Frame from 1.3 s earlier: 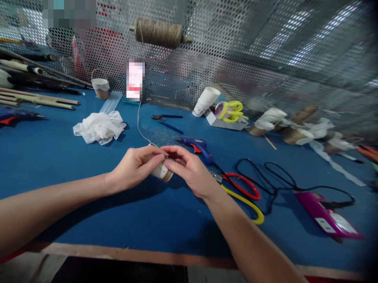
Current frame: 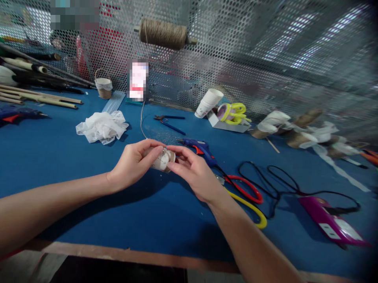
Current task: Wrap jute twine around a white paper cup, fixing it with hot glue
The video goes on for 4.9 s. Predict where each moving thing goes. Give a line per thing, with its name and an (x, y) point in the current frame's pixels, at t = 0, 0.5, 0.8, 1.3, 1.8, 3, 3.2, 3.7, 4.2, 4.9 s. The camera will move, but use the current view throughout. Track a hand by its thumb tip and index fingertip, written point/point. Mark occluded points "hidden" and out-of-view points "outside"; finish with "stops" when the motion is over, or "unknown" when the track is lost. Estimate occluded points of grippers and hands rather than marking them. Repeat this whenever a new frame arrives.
blue hot glue gun: (200, 147) (200, 147) (200, 147) (200, 147) (200, 147) (203, 164) (203, 165) (202, 169) (201, 171) (201, 172)
right hand: (166, 163)/(165, 149) (166, 161)/(166, 150) (168, 159)/(166, 150) (166, 160)/(166, 150) (177, 155)/(177, 139) (189, 173)/(200, 184) (189, 173)/(205, 190) (188, 174)/(189, 176) (187, 177)/(189, 174) (188, 178)/(191, 178)

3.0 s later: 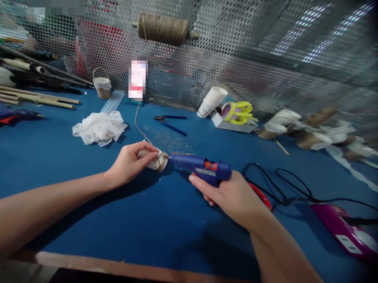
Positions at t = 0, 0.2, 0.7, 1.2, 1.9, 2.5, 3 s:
blue hot glue gun: (204, 169) (203, 171) (202, 175) (201, 178) (201, 178) (203, 174) (201, 166)
right hand: (189, 179)/(201, 190) (188, 179)/(206, 198) (188, 179)/(189, 181) (186, 183)/(188, 179) (188, 184)/(191, 184) (189, 180)/(190, 176) (190, 172)/(202, 184)

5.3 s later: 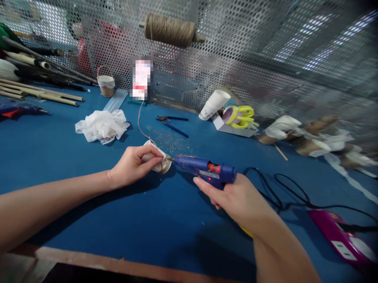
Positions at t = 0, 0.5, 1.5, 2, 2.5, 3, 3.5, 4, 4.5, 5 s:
white paper cup with twine band: (158, 159) (158, 159) (157, 160) (167, 169) (169, 180) (166, 177) (167, 177) (169, 174) (169, 172) (160, 159)
blue hot glue gun: (208, 171) (206, 164) (212, 143) (212, 147) (212, 153) stops
jute twine strand: (139, 124) (141, 126) (136, 122) (144, 123) (154, 123) (166, 121) (166, 122) (159, 121) (155, 124) (149, 118)
left hand: (161, 158)/(162, 160) (161, 161)/(162, 163) (161, 154)/(159, 156) (169, 176)/(172, 177) (173, 179)/(175, 171) (173, 172)/(171, 164) (172, 173)/(171, 166) (170, 178)/(169, 174) (168, 176)/(169, 173) (165, 152)/(160, 150)
right hand: (195, 175)/(214, 199) (193, 171)/(207, 188) (204, 145)/(207, 151) (189, 143)/(184, 152) (182, 153)/(179, 151) (190, 149)/(191, 148) (187, 149)/(186, 149) (182, 150)/(181, 151) (177, 154)/(176, 156) (188, 145)/(184, 152)

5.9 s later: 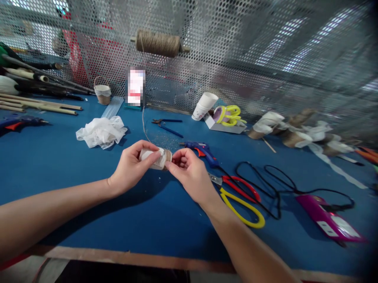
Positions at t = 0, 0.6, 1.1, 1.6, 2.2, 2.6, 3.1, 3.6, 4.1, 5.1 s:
white paper cup with twine band: (156, 158) (158, 157) (158, 162) (158, 161) (158, 163) (158, 159) (161, 158) (161, 162) (162, 168) (159, 173)
left hand: (160, 154)/(156, 153) (162, 154)/(163, 144) (161, 159)/(166, 153) (161, 160)/(168, 156) (163, 157)/(164, 153) (161, 160)/(164, 144) (161, 164)/(166, 146) (162, 172)/(168, 152) (162, 175)/(166, 150) (159, 161)/(161, 163)
right hand: (165, 163)/(173, 159) (171, 160)/(174, 164) (167, 162)/(174, 166) (168, 161)/(173, 167) (183, 146)/(181, 164) (183, 143)/(174, 158) (182, 152)/(176, 162) (184, 151)/(172, 157) (180, 158)/(160, 159) (186, 151)/(169, 156)

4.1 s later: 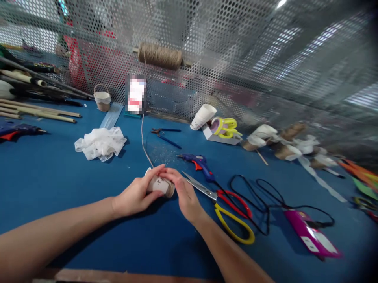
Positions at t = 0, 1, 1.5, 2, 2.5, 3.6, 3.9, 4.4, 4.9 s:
white paper cup with twine band: (160, 184) (156, 188) (159, 169) (153, 175) stops
blue hot glue gun: (198, 162) (198, 162) (199, 158) (206, 173) (196, 186) (195, 194) (195, 194) (196, 189) (196, 186)
jute twine strand: (142, 141) (141, 142) (144, 131) (142, 139) stops
left hand: (160, 190)/(165, 164) (157, 176)/(158, 176) (158, 162)/(159, 161) (153, 168)/(151, 168) (154, 167)/(151, 167) (154, 168)/(151, 167) stops
right hand: (178, 177)/(158, 174) (184, 171)/(167, 172) (200, 167)/(206, 163) (189, 180)/(186, 179) (187, 191)/(188, 193) (187, 199)/(192, 203) (187, 198)/(193, 204) (188, 193)/(193, 198) (188, 191)/(190, 195)

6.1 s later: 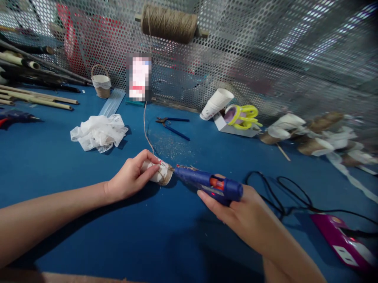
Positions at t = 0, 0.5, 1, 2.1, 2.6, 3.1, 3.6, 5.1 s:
blue hot glue gun: (211, 186) (214, 181) (213, 177) (213, 177) (212, 189) (210, 174) (213, 174) (208, 189)
right hand: (200, 190)/(199, 192) (199, 188)/(222, 209) (197, 186)/(219, 204) (197, 188)/(221, 209) (199, 198)/(224, 221) (195, 183)/(215, 200) (198, 186)/(218, 205) (198, 195)/(209, 210)

